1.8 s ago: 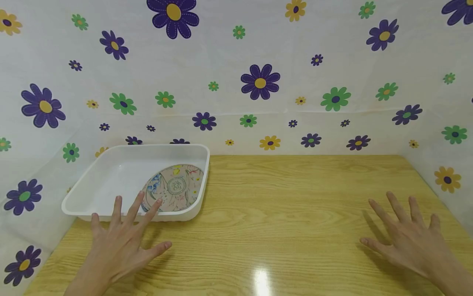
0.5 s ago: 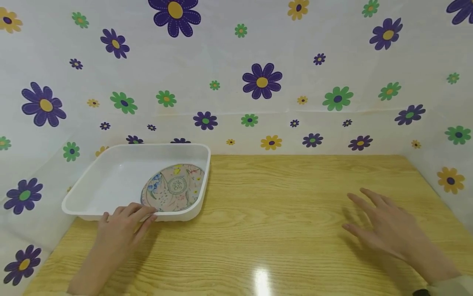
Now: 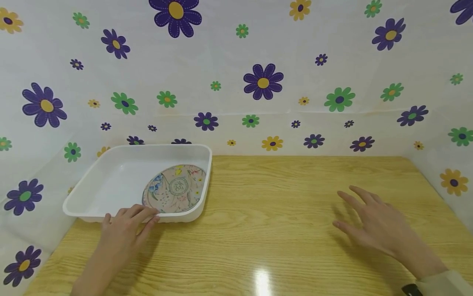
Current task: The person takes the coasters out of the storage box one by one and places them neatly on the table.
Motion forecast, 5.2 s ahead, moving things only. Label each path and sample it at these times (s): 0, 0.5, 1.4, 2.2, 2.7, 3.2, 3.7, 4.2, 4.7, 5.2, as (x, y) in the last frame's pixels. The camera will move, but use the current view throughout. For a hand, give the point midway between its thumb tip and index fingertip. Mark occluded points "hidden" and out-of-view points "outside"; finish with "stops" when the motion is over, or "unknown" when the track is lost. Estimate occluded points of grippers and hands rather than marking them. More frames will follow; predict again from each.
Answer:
right hand: (322, 203) (306, 198) (283, 195) (266, 193) (254, 191) (242, 191) (228, 189) (216, 188) (202, 185) (189, 183)

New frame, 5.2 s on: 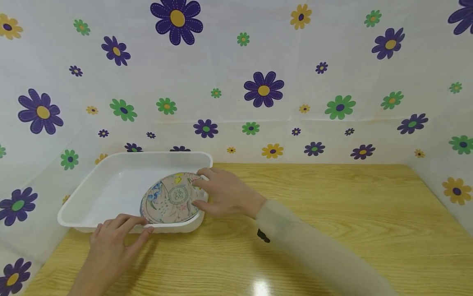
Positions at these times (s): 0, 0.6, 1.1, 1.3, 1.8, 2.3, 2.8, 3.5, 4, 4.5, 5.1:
right hand: (188, 191) (179, 191) (177, 187) (177, 187) (177, 189) (182, 185) (180, 179) (177, 179) (178, 174) (180, 173) (183, 172)

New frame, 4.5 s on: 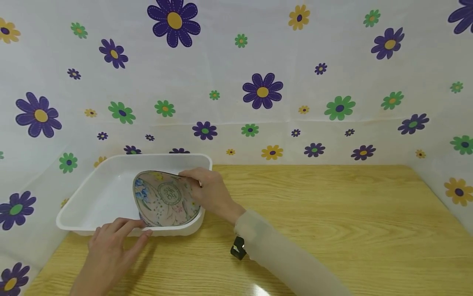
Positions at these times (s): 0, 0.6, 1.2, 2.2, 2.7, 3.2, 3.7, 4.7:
round pink floral coaster with green center: (169, 197) (169, 195) (180, 188) (189, 187) (193, 187) (196, 188) (199, 187) (208, 188)
right hand: (179, 176) (181, 174) (192, 173) (202, 171) (204, 172) (209, 173) (213, 173) (225, 173)

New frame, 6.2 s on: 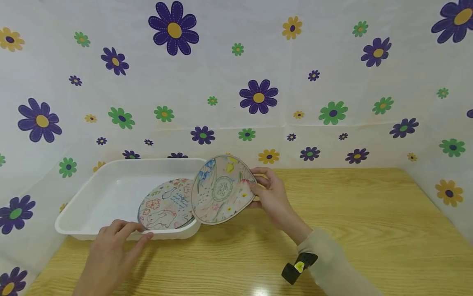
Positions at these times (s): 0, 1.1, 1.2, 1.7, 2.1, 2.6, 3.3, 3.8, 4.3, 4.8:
round pink floral coaster with green center: (222, 189) (240, 186) (241, 186) (255, 181) (261, 179) (267, 181) (277, 183) (289, 182) (299, 181) (309, 182)
right hand: (241, 175) (259, 174) (260, 174) (273, 172) (279, 171) (285, 173) (293, 176) (305, 175) (315, 174) (323, 176)

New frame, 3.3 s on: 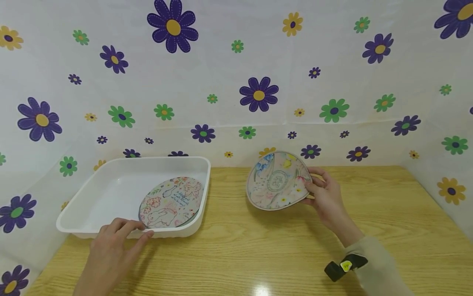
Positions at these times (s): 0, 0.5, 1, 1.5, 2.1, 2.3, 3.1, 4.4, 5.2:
round pink floral coaster with green center: (278, 181) (290, 180) (300, 179) (309, 180) (321, 184) (325, 184) (344, 182) (360, 183) (364, 185)
right hand: (294, 174) (305, 173) (315, 173) (324, 174) (335, 177) (338, 178) (356, 178) (371, 178) (373, 175)

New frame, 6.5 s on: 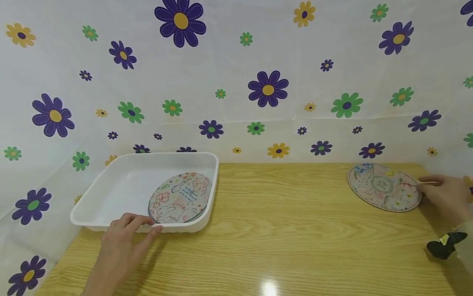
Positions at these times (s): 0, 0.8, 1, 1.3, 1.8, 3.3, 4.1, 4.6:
right hand: (405, 181) (404, 184) (403, 185) (402, 184) (396, 187) (364, 184) (351, 185) (341, 184)

